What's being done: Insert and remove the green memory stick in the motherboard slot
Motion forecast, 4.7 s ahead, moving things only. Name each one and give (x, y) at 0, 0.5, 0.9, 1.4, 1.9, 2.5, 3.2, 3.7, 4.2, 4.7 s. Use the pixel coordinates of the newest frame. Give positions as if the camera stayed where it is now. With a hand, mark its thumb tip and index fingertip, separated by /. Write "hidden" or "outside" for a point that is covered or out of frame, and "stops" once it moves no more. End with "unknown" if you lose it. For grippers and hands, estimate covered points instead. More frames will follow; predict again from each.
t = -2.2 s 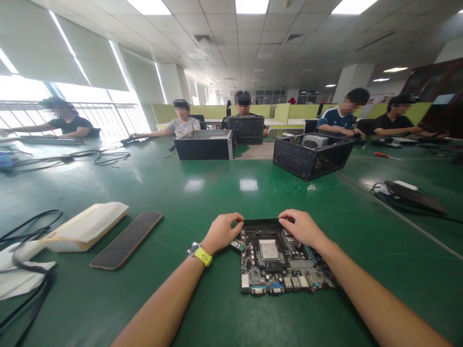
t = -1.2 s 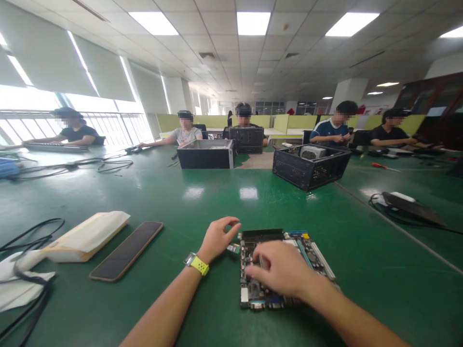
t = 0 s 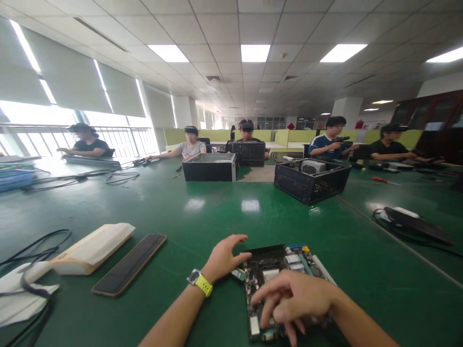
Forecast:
black motherboard: (288, 287) (285, 293) (285, 293) (285, 293) (285, 293) (290, 288) (332, 239) (287, 279) stops
green memory stick: (266, 252) (260, 253) (260, 252) (261, 252) (261, 253) (263, 251) (308, 222) (265, 244) stops
left hand: (249, 255)/(249, 240) (249, 257)/(247, 251) (246, 254)/(250, 243) (245, 255)/(249, 251) (245, 257)/(248, 255) (247, 254)/(247, 243) (246, 250)/(247, 252) (248, 262)/(250, 244) (250, 261)/(256, 248) (250, 260)/(255, 249)
right hand: (270, 302)/(257, 293) (280, 252)/(275, 252) (280, 249)/(276, 252) (280, 245)/(277, 251) (279, 247)/(276, 251) outside/(246, 331) (301, 245)/(302, 249) (279, 246)/(274, 237) (284, 243)/(278, 242) (284, 243)/(279, 241)

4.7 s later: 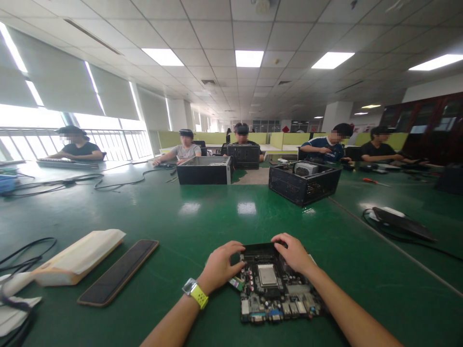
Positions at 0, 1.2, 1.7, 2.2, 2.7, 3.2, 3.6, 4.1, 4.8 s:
black motherboard: (279, 281) (327, 233) (280, 286) (280, 286) (280, 286) (283, 285) (283, 282) (333, 235) (286, 287)
green memory stick: (259, 248) (305, 217) (255, 249) (260, 247) (260, 249) (262, 248) (262, 248) (310, 218) (263, 247)
left hand: (243, 263)/(247, 252) (235, 246)/(237, 251) (242, 256)/(244, 253) (244, 261)/(249, 249) (244, 261)/(249, 250) (234, 245)/(235, 244) (236, 245)/(237, 244) (237, 246)/(238, 245) (246, 263)/(249, 254)
right hand: (277, 245)/(272, 243) (301, 238)/(302, 243) (267, 261)/(259, 257) (278, 246)/(274, 246) (278, 249)/(274, 247) (235, 320)/(247, 310) (228, 315)/(243, 305) (304, 241)/(304, 243) (280, 246)/(276, 240)

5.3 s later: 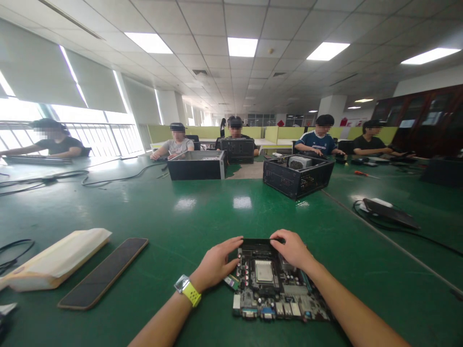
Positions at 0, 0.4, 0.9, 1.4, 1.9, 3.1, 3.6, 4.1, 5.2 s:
black motherboard: (279, 280) (279, 280) (279, 280) (282, 280) (321, 225) (278, 279) (278, 279) (281, 275) (274, 286)
green memory stick: (257, 243) (257, 242) (257, 242) (260, 240) (299, 208) (254, 243) (254, 243) (256, 244) (253, 248)
left hand: (238, 261)/(245, 242) (238, 260)/(245, 242) (238, 259)/(245, 243) (231, 246)/(234, 245) (233, 248)/(236, 249) (237, 255)/(242, 246) (238, 255)/(241, 249) (226, 240)/(228, 241) (235, 257)/(237, 256)
right hand: (273, 241)/(270, 242) (273, 241)/(270, 242) (272, 241)/(270, 239) (227, 314)/(241, 305) (298, 236)/(299, 238) (274, 242)/(270, 237) (271, 242)/(268, 236) (238, 315)/(244, 309) (268, 250)/(265, 238)

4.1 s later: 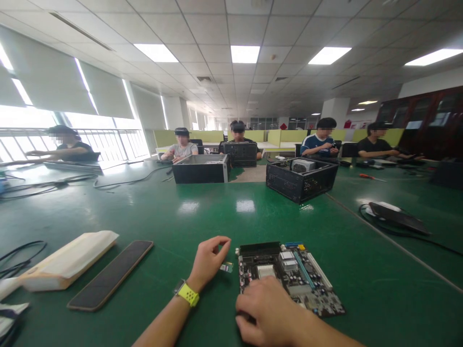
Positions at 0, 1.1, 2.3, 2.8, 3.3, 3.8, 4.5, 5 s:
black motherboard: (285, 280) (278, 291) (284, 282) (317, 238) (272, 289) (272, 289) (276, 285) (313, 231)
green memory stick: (260, 248) (256, 252) (258, 248) (294, 220) (253, 248) (251, 250) (251, 248) (290, 214)
left hand: (230, 244)/(231, 244) (239, 261)/(241, 259) (233, 247)/(235, 250) (235, 248)/(237, 249) (238, 261)/(242, 259) (238, 259)/(238, 265) (236, 255)/(236, 260) (230, 248)/(232, 248)
right hand: (242, 320)/(247, 314) (271, 254)/(268, 242) (241, 317)/(248, 308) (286, 254)/(286, 254) (271, 248)/(267, 235) (269, 250)/(265, 241) outside/(235, 326) (291, 245)/(289, 248)

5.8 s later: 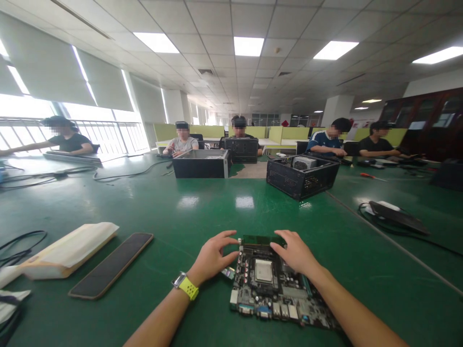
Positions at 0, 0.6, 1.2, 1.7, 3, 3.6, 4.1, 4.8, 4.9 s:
black motherboard: (279, 281) (279, 281) (281, 280) (317, 246) (275, 281) (281, 279) (309, 248) (276, 278) (276, 278)
green memory stick: (258, 240) (258, 244) (260, 242) (293, 221) (257, 243) (259, 244) (287, 222) (254, 241) (254, 241)
left hand: (237, 253)/(240, 246) (243, 266)/(247, 244) (243, 268)/(247, 248) (237, 255)/(239, 246) (239, 257)/(243, 249) (238, 255)/(241, 249) (234, 249)/(237, 244) (237, 255)/(239, 250) (237, 256)/(240, 248)
right hand: (274, 243)/(274, 233) (275, 244)/(271, 242) (232, 321)/(241, 307) (282, 251)/(282, 253) (272, 245)/(268, 236) (230, 338)/(241, 311) (273, 254)/(275, 258) (268, 253)/(261, 245) (274, 243)/(270, 233)

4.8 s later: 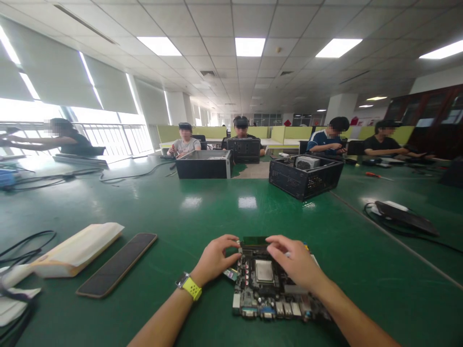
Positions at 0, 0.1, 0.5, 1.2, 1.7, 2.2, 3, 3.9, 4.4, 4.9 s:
black motherboard: (279, 280) (279, 280) (279, 280) (279, 280) (282, 279) (282, 279) (319, 229) (279, 282) stops
green memory stick: (255, 241) (255, 241) (259, 241) (263, 242) (263, 242) (263, 242) (298, 212) (259, 245) stops
left hand: (240, 255)/(242, 250) (240, 256)/(243, 249) (240, 257)/(246, 242) (241, 252)/(244, 245) (237, 246)/(241, 245) (229, 235)/(229, 238) (231, 238)/(231, 241) (240, 258)/(244, 251) (239, 258)/(245, 243) (238, 248)/(241, 243)
right hand: (270, 253)/(263, 245) (276, 243)/(273, 234) (276, 247)/(272, 235) (258, 272)/(257, 265) (240, 317)/(242, 287) (228, 314)/(241, 302) (292, 239)/(292, 244) (279, 245)/(274, 243) (280, 243)/(273, 243) (242, 299)/(246, 292)

